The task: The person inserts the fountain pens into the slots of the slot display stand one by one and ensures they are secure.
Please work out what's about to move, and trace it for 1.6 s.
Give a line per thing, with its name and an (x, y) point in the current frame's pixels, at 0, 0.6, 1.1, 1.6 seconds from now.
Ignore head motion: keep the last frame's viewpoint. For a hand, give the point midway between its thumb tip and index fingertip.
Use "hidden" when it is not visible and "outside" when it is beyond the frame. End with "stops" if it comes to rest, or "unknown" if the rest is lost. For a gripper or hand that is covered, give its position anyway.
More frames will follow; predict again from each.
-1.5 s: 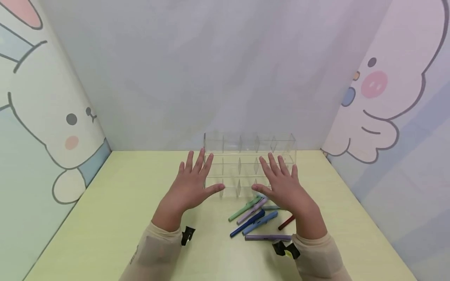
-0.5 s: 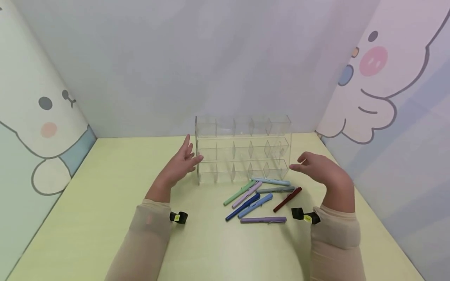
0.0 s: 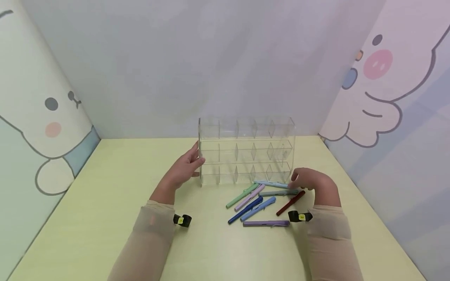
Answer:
pale blue fountain pen: (273, 184) (273, 184) (279, 181) (292, 173)
right hand: (293, 188) (290, 189) (297, 181) (304, 167)

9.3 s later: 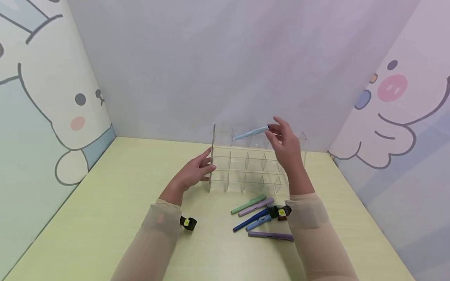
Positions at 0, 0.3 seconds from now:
right hand: (271, 124) (283, 129)

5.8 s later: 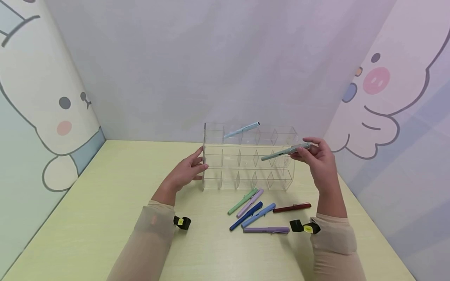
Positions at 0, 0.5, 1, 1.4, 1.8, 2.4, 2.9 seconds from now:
grey-green fountain pen: (287, 151) (289, 146) (293, 142) (295, 140) (293, 140) (287, 125) (280, 125)
right hand: (304, 145) (311, 140) (317, 138) (318, 138) (315, 137) (307, 119) (300, 117)

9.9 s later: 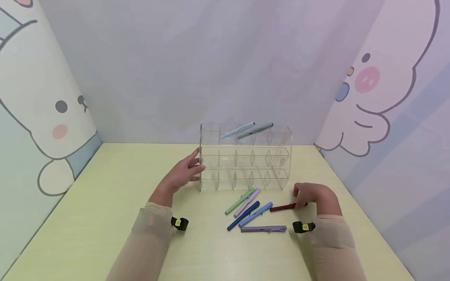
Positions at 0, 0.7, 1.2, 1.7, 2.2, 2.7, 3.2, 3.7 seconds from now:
dark red fountain pen: (289, 206) (286, 198) (283, 190) (286, 185) (288, 175) (289, 169) (291, 161) (292, 156)
right hand: (298, 205) (301, 206) (296, 195) (297, 175) (300, 165) (302, 158) (306, 152) (310, 147)

